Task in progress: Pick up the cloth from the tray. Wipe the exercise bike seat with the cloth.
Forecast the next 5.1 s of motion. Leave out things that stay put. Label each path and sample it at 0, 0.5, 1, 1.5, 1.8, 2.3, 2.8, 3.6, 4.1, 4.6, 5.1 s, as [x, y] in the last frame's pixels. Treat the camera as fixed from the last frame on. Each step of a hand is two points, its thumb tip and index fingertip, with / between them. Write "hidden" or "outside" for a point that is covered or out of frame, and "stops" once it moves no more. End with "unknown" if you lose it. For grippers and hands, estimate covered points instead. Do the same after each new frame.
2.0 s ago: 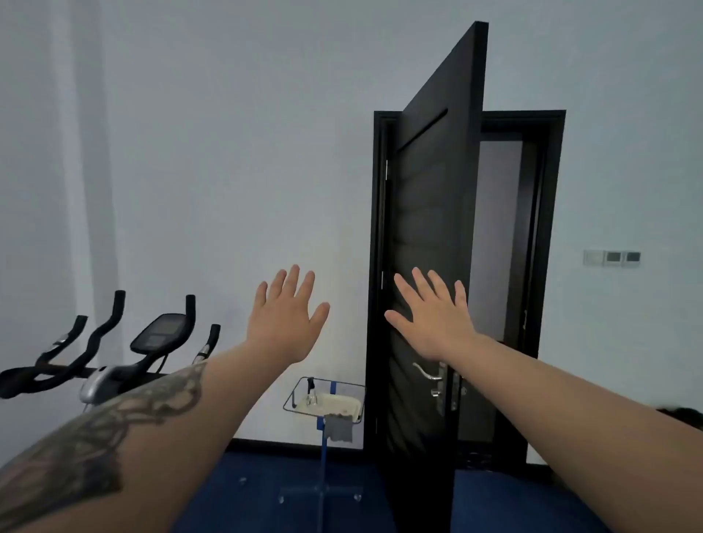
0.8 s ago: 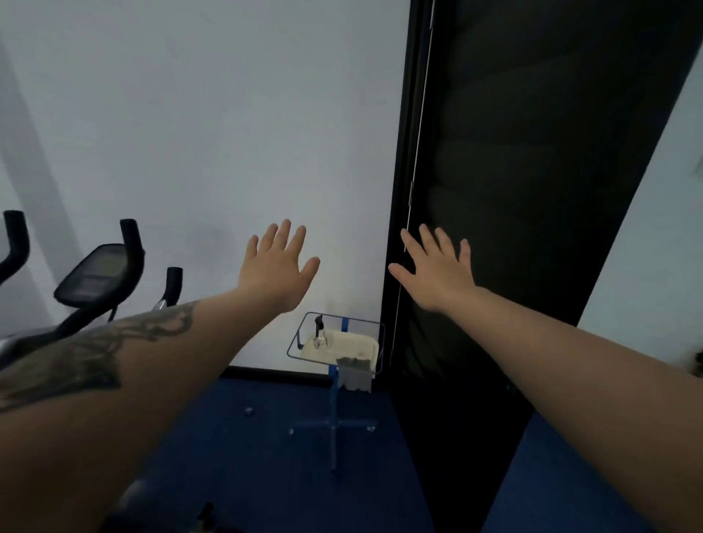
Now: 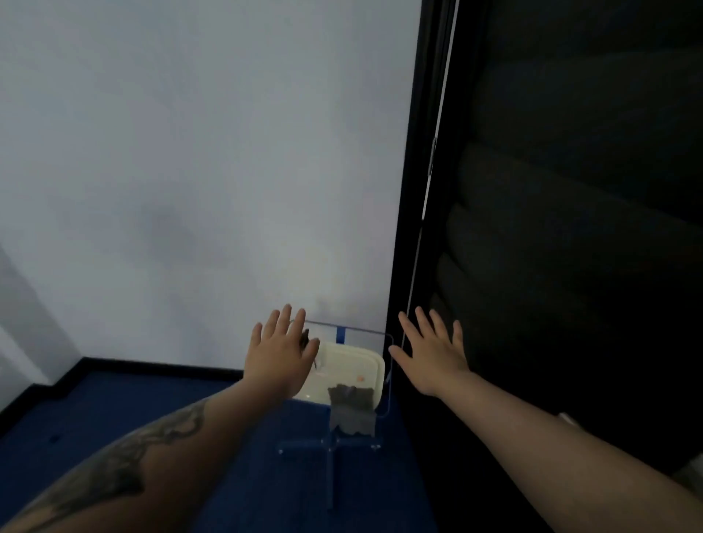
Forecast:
gray cloth: [351, 409] [351, 409] [351, 409] [353, 411] [345, 408] [296, 391] [124, 469] hidden hidden hidden hidden
left hand: [315, 335]/[301, 304] [314, 369]/[304, 351] [313, 409]/[308, 395] [312, 416]/[307, 398] [305, 425]/[298, 407] [244, 425]/[230, 421] outside unknown
right hand: [391, 341]/[402, 307] [358, 375]/[370, 356] [348, 411]/[361, 396] [354, 416]/[357, 414] [352, 400]/[355, 404] [299, 379]/[305, 382] [128, 455]/[139, 454] unknown

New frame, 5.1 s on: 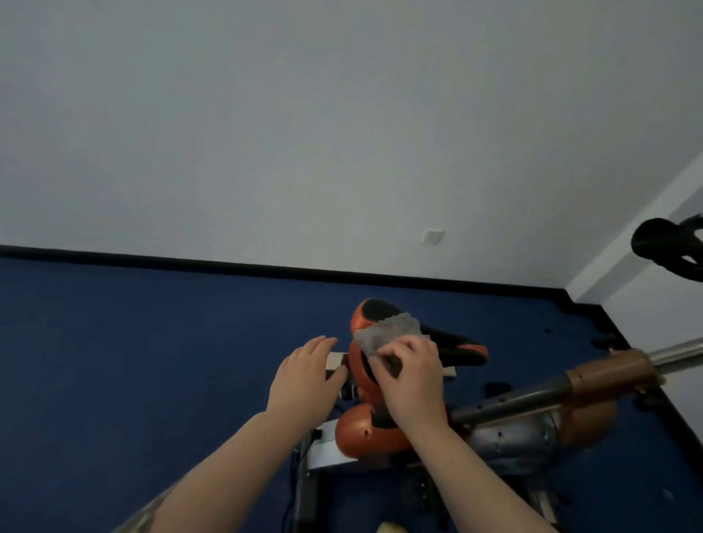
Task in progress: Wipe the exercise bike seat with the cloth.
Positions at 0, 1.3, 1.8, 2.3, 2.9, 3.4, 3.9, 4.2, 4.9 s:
gray cloth: [387, 334] [399, 344] [431, 343] [439, 340] [456, 345] [435, 339] [418, 322] [415, 321] [445, 340]
left hand: [344, 360]/[334, 329] [365, 350]/[368, 330] [378, 349]/[363, 322] [384, 332]/[370, 306] stops
right hand: [371, 358]/[378, 357] [384, 375]/[386, 338] [413, 361]/[418, 333] [427, 356]/[427, 329] [460, 333]/[449, 329] [440, 330]/[434, 326] [419, 313]/[411, 321] [417, 316]/[405, 313] [453, 318]/[445, 340]

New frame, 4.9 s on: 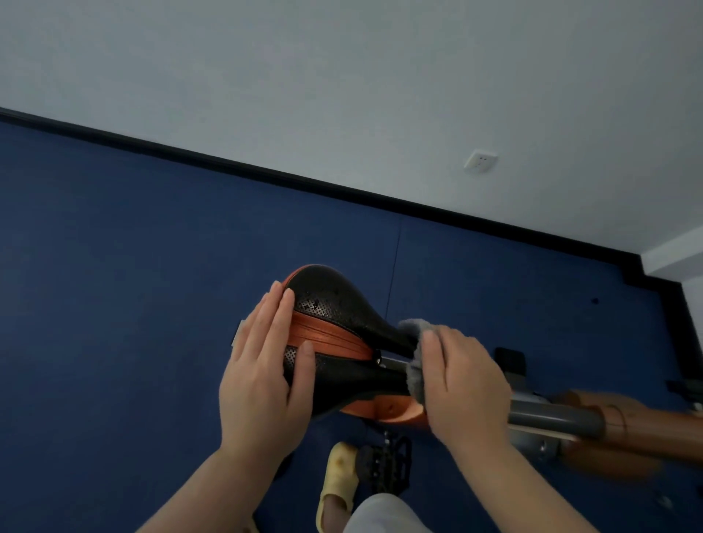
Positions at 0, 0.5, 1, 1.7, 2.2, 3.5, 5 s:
gray cloth: [415, 358] [357, 337] [348, 325] [317, 312] [318, 311] [373, 330] [440, 371]
left hand: [305, 341]/[290, 290] [296, 343]/[276, 290] [293, 343]/[273, 291] [289, 356]/[269, 306] [292, 358]/[270, 319] [294, 332]/[296, 285] [330, 327]/[342, 279]
right hand: [436, 329]/[420, 352] [357, 316]/[352, 265] [338, 292]/[333, 249] [326, 324]/[300, 279] [323, 314]/[299, 271] [366, 283]/[356, 298] [436, 355]/[488, 409]

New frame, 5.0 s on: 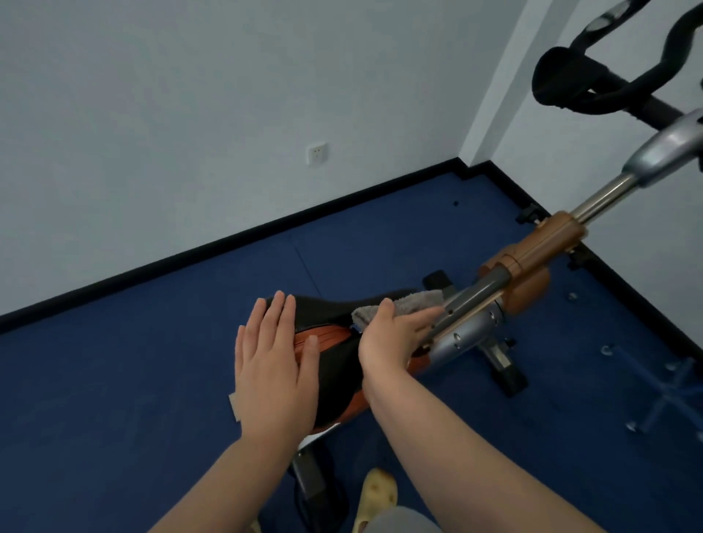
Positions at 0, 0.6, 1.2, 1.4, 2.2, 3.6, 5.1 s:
gray cloth: [400, 308] [328, 380] [340, 357] [318, 386] [308, 391] [299, 398] [292, 380]
left hand: [309, 333]/[291, 294] [295, 301]/[315, 287] [292, 297]/[315, 287] [292, 294]/[315, 288] [299, 311]/[333, 296] [299, 337]/[337, 362] [312, 335]/[335, 368]
right hand: [389, 298]/[443, 307] [332, 355]/[362, 354] [340, 343]/[383, 351] [335, 375]/[358, 373] [321, 400]/[356, 426] [301, 422]/[334, 464] [296, 392]/[334, 423]

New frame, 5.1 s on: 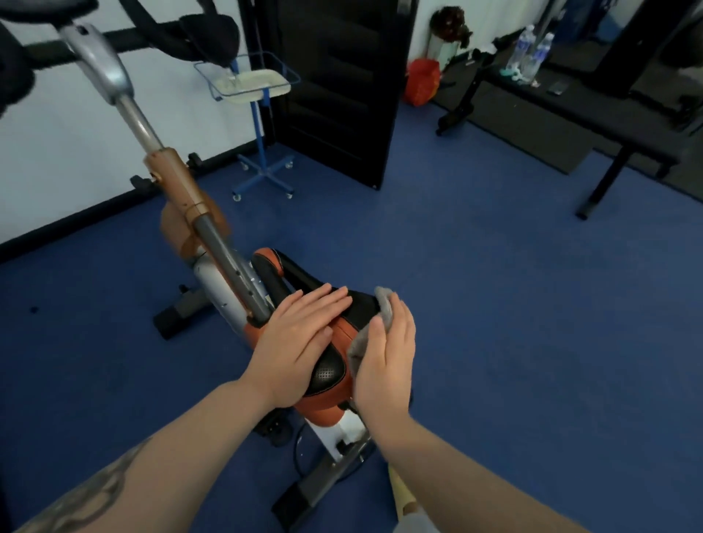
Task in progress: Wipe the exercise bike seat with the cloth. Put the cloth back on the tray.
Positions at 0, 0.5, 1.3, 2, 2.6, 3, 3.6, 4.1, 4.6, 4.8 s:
gray cloth: [368, 333] [370, 316] [358, 313] [497, 185] [501, 69] [428, 31] [361, 10] [301, 1] [273, 31] [265, 38]
left hand: [331, 320]/[353, 293] [318, 314]/[324, 281] [332, 346]/[302, 313] [440, 191]/[416, 165] [442, 86]/[421, 80] [376, 43]/[359, 39] [318, 23]/[303, 22] [266, 5]/[257, 8] [239, 27]/[232, 29] [234, 35]/[227, 37]
right hand: [381, 315]/[388, 289] [369, 285]/[342, 278] [361, 306]/[341, 280] [502, 167]/[492, 178] [507, 48]/[495, 59] [430, 13]/[429, 25] outside/[357, 4] outside [271, 21]/[275, 29] [262, 29]/[266, 36]

